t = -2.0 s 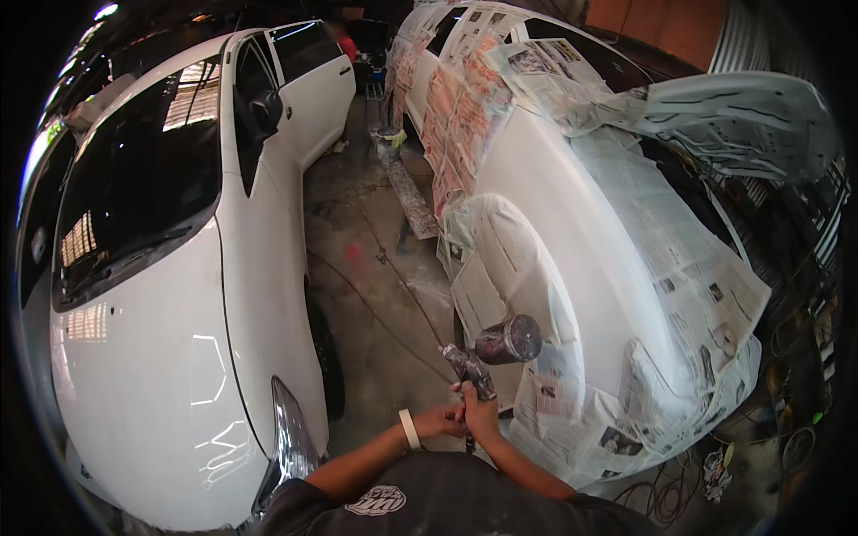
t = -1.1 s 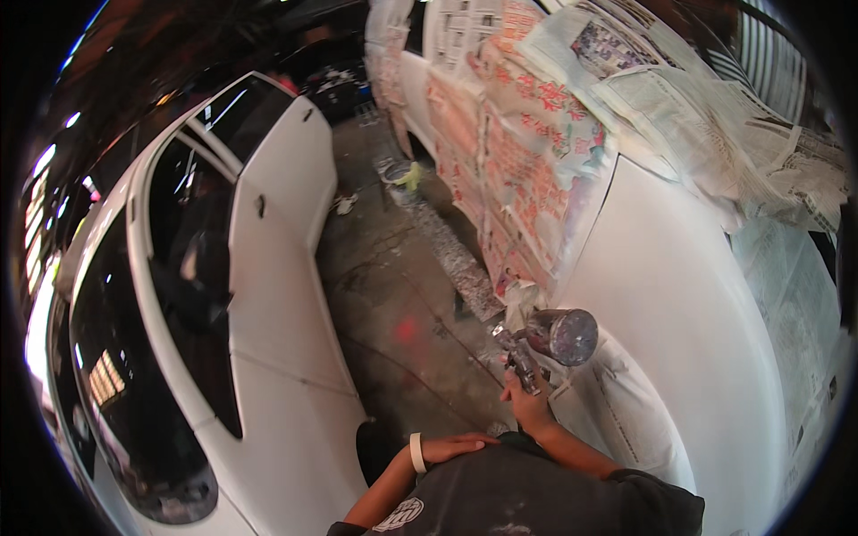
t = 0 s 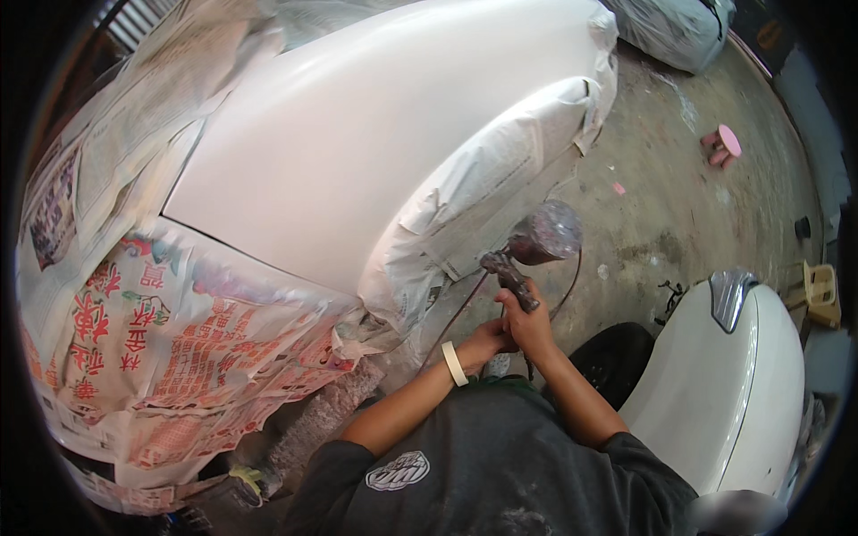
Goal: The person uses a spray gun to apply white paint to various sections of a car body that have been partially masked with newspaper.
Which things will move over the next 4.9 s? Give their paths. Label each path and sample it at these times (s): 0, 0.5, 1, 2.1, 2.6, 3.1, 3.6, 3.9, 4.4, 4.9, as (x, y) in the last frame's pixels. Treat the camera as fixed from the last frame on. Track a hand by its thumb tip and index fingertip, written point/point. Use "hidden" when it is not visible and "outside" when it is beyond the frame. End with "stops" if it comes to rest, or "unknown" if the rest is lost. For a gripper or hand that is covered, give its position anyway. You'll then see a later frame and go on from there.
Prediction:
paint spray gun with cup: (511, 269) (522, 266) (501, 282) (396, 340) (387, 344) (390, 337) (393, 356) (393, 355) (380, 370) (417, 350)
red air hose: (572, 284) (591, 280) (605, 286) (509, 342) (505, 347) (510, 344) (492, 357) (476, 372) (456, 389) (422, 447)
left hand: (519, 336)/(523, 330) (529, 324)/(534, 319) (515, 346)/(519, 335) (410, 391)/(418, 381) (398, 390)/(405, 380) (380, 385)/(389, 377) (390, 408)/(394, 408) (401, 411)/(415, 401) (390, 427)/(404, 411) (387, 433)/(401, 416)
right hand: (499, 292)/(504, 285) (510, 287)/(520, 275) (494, 309)/(506, 289) (375, 368)/(393, 352) (366, 368)/(383, 352) (371, 355)/(379, 351) (370, 384)/(383, 371) (377, 375)/(398, 357) (367, 394)/(383, 375) (396, 378)/(425, 357)

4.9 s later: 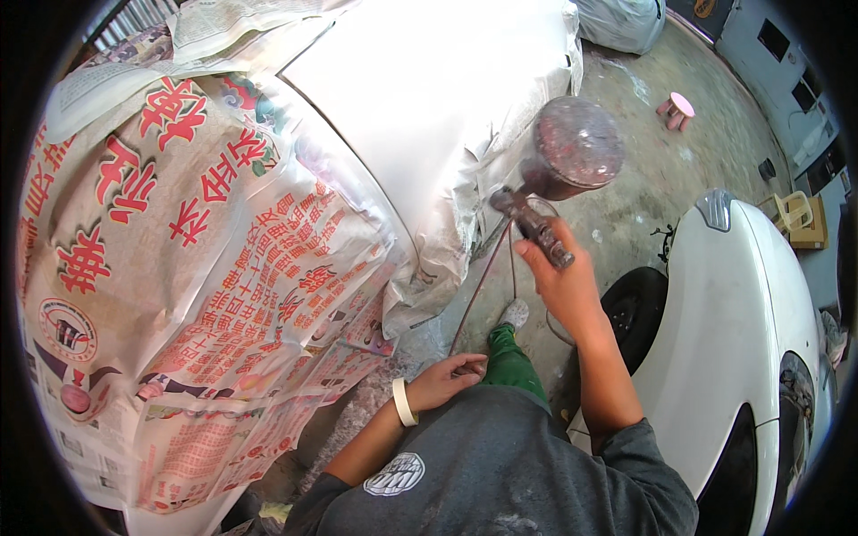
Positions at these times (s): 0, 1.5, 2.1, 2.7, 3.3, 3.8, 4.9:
paint spray gun with cup: (531, 216) (521, 157) (545, 105) (536, 67) outside outside outside
red air hose: (552, 326) (544, 313) (524, 303) (517, 297) (526, 279) (589, 239) (625, 222)
left hand: (475, 379)/(483, 358) (480, 395)/(487, 387) (477, 400)/(484, 389) (473, 396)/(481, 384) (468, 387)/(478, 375) (471, 382)/(483, 368) (481, 375)/(492, 363)
right hand: (518, 247)/(534, 228) (512, 200)/(533, 195) (523, 145)/(545, 149) (513, 101)/(534, 110) (422, 12)/(459, 48) outside outside/(471, 1)

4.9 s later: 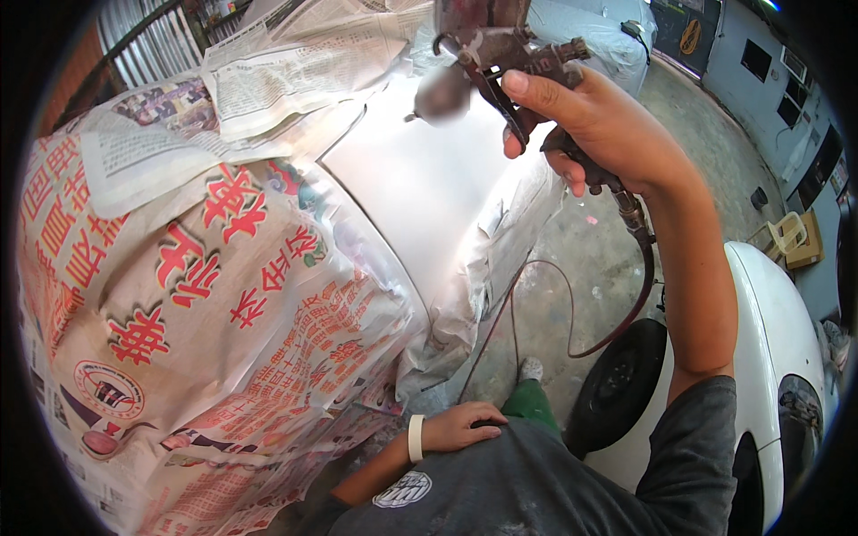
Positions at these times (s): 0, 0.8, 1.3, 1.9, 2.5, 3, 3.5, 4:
paint spray gun with cup: (503, 56) (577, 227) (618, 151) (586, 187) (627, 119) (596, 110) (605, 33) (557, 17)
red air hose: (627, 319) (574, 254) (654, 245) (624, 176) (659, 224) (661, 194) (674, 156) (656, 128)
left hand: (496, 433)/(505, 423) (589, 332)/(586, 330) (600, 309)/(597, 307) (614, 284)/(613, 284) (616, 308)/(613, 307) (613, 300)/(607, 300) (605, 288)/(603, 284) (605, 276)/(604, 272)
right hand: (506, 82)/(512, 115) (579, 257)/(577, 234) (617, 168)/(616, 171) (602, 203)/(595, 193) (623, 132)/(623, 138) (605, 126)/(602, 128) (610, 40)/(600, 57) (561, 22)/(563, 44)

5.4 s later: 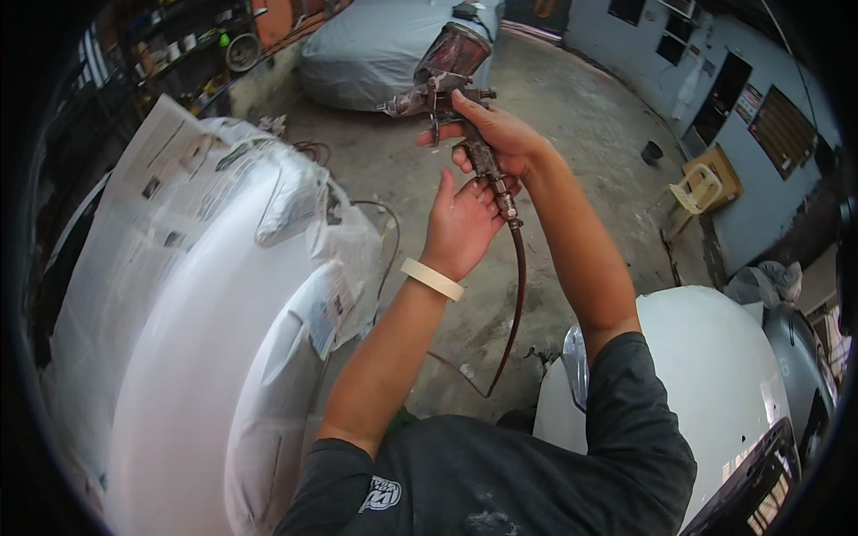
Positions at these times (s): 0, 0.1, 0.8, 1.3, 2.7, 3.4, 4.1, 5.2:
paint spray gun with cup: (446, 91) (461, 83) (483, 14) (441, 41) (398, 85) (379, 134) (395, 213) (381, 264)
red air hose: (515, 324) (522, 313) (516, 181) (474, 128) (376, 114) (333, 111) (354, 134) (452, 335)
left hand: (448, 165)/(506, 168) (453, 154)/(513, 159) (478, 65)/(517, 73) (467, 94)/(478, 95) (448, 123)/(439, 127) (416, 174)/(413, 179) (442, 250)/(441, 256) (408, 320)/(413, 306)
right hand: (456, 91)/(430, 107) (469, 82)/(442, 96) (494, 11)/(470, 22) (445, 40)/(435, 50) (410, 83)/(406, 94) (389, 133)/(384, 143) (398, 211)/(395, 215) (378, 283)/(382, 282)

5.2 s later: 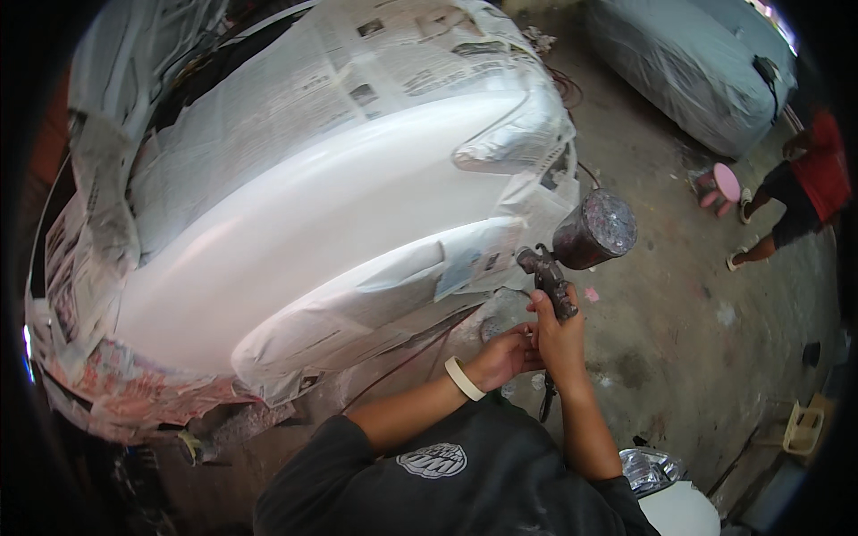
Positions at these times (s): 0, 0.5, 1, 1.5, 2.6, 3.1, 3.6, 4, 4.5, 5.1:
paint spray gun with cup: (551, 273) (488, 302) (562, 264) (526, 278) (394, 343) (351, 375) (376, 352) (545, 302) (622, 95) (497, 87)
red air hose: (547, 399) (374, 384) (541, 415) (534, 418) (362, 467) (266, 400) (378, 470) (472, 459) (596, 370) (602, 364)
left hand: (529, 339)/(544, 329) (498, 336)/(528, 333) (546, 317)/(571, 323) (544, 316)/(579, 322) (424, 395)/(422, 409) (374, 408)/(426, 425) (404, 404)/(438, 406) (537, 361)/(533, 370) (618, 172)/(629, 179) (538, 182)/(575, 168)
right hand: (533, 296)/(538, 293) (476, 335)/(482, 320) (545, 294)/(549, 288) (504, 317)/(513, 302) (353, 388)/(366, 374) (325, 408)/(340, 384) (353, 386)/(366, 370) (514, 326)/(520, 318) (602, 102)/(603, 123) (489, 116)/(501, 147)

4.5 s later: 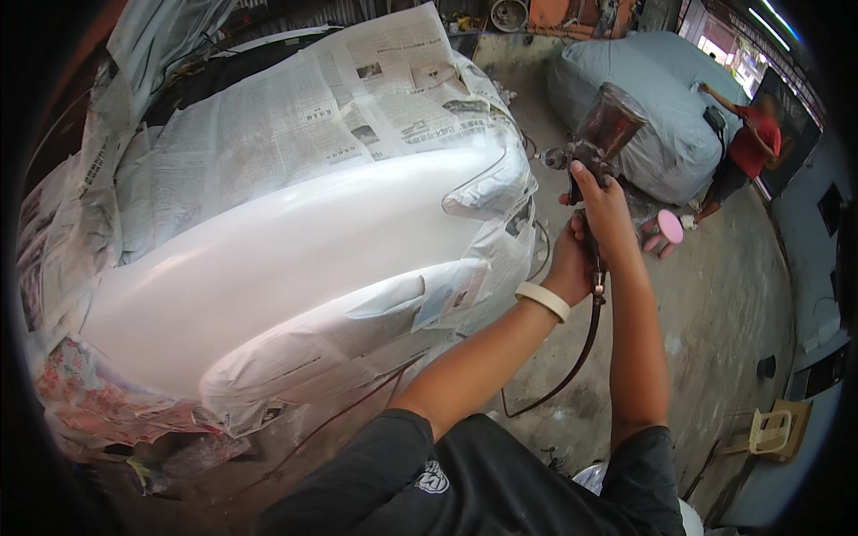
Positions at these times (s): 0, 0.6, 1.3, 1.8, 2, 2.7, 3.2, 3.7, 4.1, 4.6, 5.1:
paint spray gun with cup: (589, 159) (502, 150) (590, 196) (353, 292) (282, 356) (531, 283) (218, 376) (222, 438) (183, 490) (163, 533) hidden
red air hose: (570, 375) (584, 357) (590, 377) (426, 450) (257, 455) (468, 456) (206, 486) (219, 503) outside outside hidden
left hand: (579, 220)/(588, 225) (521, 227)/(551, 216) (584, 254)/(603, 248) (386, 354)/(429, 335) (329, 387)/(379, 364) (501, 367)/(521, 362) (287, 439)/(290, 420) (277, 470)/(281, 479) (228, 503)/(228, 499) outside/(187, 534) outside
right hand: (575, 165)/(572, 182) (503, 173)/(503, 197) (575, 212)/(575, 212) (337, 346)/(352, 329) (275, 406)/(290, 371) (507, 308)/(510, 302) (220, 426)/(220, 396) (231, 470)/(222, 453) (191, 511)/(185, 503) outside unknown

